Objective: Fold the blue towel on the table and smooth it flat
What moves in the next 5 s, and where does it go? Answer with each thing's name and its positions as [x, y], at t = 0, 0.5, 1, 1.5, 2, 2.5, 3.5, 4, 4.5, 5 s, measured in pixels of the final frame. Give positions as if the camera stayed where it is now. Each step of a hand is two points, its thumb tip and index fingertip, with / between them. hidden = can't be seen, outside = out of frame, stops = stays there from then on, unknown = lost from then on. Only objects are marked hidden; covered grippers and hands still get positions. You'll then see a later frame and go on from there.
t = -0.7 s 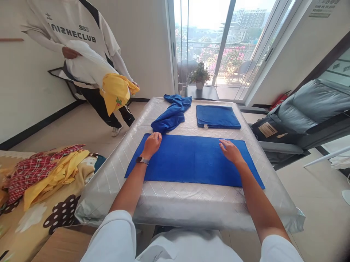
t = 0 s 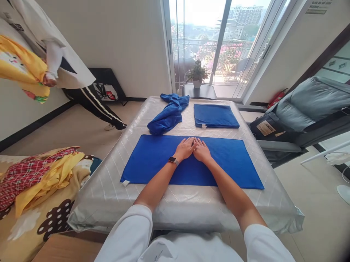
left hand: [195, 144]/[195, 138] [162, 141]/[161, 135] [151, 139]/[149, 135] [178, 141]/[180, 144] [195, 143]/[195, 139] [163, 141]/[162, 136] [183, 144]/[181, 138] [195, 153]/[192, 145] [149, 158]/[145, 149] [159, 160]/[154, 150]
right hand: [192, 147]/[192, 139] [228, 144]/[230, 139] [235, 145]/[240, 141] [203, 146]/[201, 141] [192, 146]/[192, 139] [225, 145]/[227, 139] [204, 147]/[204, 140] [191, 153]/[193, 145] [236, 161]/[239, 153] [229, 163]/[230, 154]

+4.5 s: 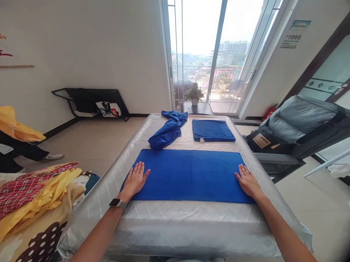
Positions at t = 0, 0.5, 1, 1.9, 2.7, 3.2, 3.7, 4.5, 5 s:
left hand: [149, 172]/[145, 163] [159, 174]/[154, 164] [188, 189]/[186, 174] [189, 193]/[187, 177] [135, 191]/[125, 182] [196, 190]/[193, 175] [144, 186]/[137, 176] [140, 182]/[129, 174] [197, 179]/[193, 167]
right hand: [235, 175]/[237, 166] [228, 176]/[229, 167] [200, 185]/[201, 173] [198, 188]/[199, 176] [246, 189]/[252, 181] [189, 185]/[191, 173] [237, 187]/[241, 176] [239, 183]/[243, 174] [194, 179]/[197, 169]

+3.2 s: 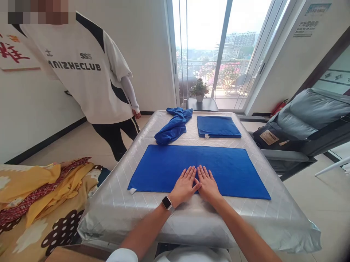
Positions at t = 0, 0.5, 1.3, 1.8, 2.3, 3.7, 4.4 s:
left hand: [202, 183]/[199, 169] [152, 178]/[145, 169] [148, 174]/[138, 167] [202, 173]/[198, 162] [147, 172]/[140, 164] [170, 160]/[165, 152] [199, 154]/[196, 147]
right hand: [195, 178]/[196, 168] [243, 181]/[246, 172] [245, 178]/[249, 169] [200, 173]/[202, 163] [249, 175]/[256, 169] [235, 161]/[235, 153] [199, 154]/[200, 148]

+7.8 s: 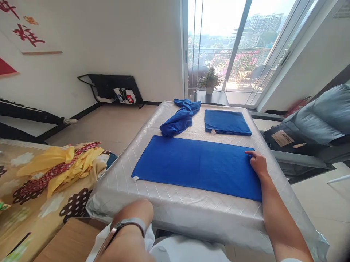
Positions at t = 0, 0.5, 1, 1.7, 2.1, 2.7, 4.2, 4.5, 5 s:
right hand: [252, 157]/[245, 153] [252, 158]/[246, 156] [253, 156]/[246, 153] [216, 146]/[211, 140] [218, 148]/[211, 143] [213, 150]/[207, 147] [216, 151]/[210, 146] [219, 150]/[211, 145] [212, 153]/[205, 148]

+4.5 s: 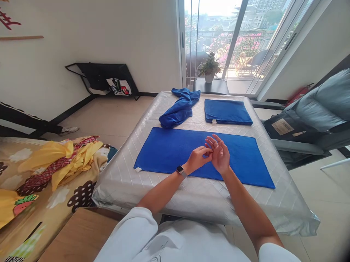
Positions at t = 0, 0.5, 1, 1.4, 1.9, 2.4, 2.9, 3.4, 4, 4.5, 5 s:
left hand: [211, 154]/[213, 154] [210, 156]/[210, 157] [212, 155]/[214, 155] [211, 154]/[212, 154] [210, 155]/[210, 156] [209, 156]/[209, 157] [214, 155]/[215, 154] [212, 156]/[214, 156] [215, 159]/[217, 159] [214, 186]/[220, 184] [206, 186]/[213, 190]
right hand: [222, 140]/[213, 135] [215, 142]/[207, 138] [219, 141]/[212, 137] [218, 141]/[211, 137] [217, 141]/[209, 137] [222, 140]/[213, 136] [221, 140]/[213, 136] [220, 141]/[212, 137] [221, 143]/[213, 138] [229, 160]/[221, 151] [215, 176]/[215, 163]

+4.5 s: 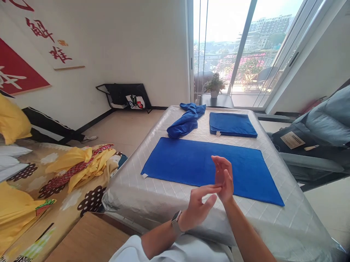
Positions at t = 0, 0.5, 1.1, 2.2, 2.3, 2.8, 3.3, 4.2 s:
left hand: [212, 194]/[220, 194] [204, 192]/[212, 198] [205, 147]/[208, 145] [168, 143]/[166, 139] [168, 143]/[166, 139] [191, 146]/[191, 142] [204, 150]/[206, 144] [166, 142]/[164, 138]
right hand: [226, 168]/[219, 160] [214, 185]/[214, 172] [212, 148]/[206, 140] [249, 154]/[255, 150] [249, 154]/[254, 150] [225, 150]/[222, 144] [205, 151]/[206, 145] [254, 155]/[258, 151]

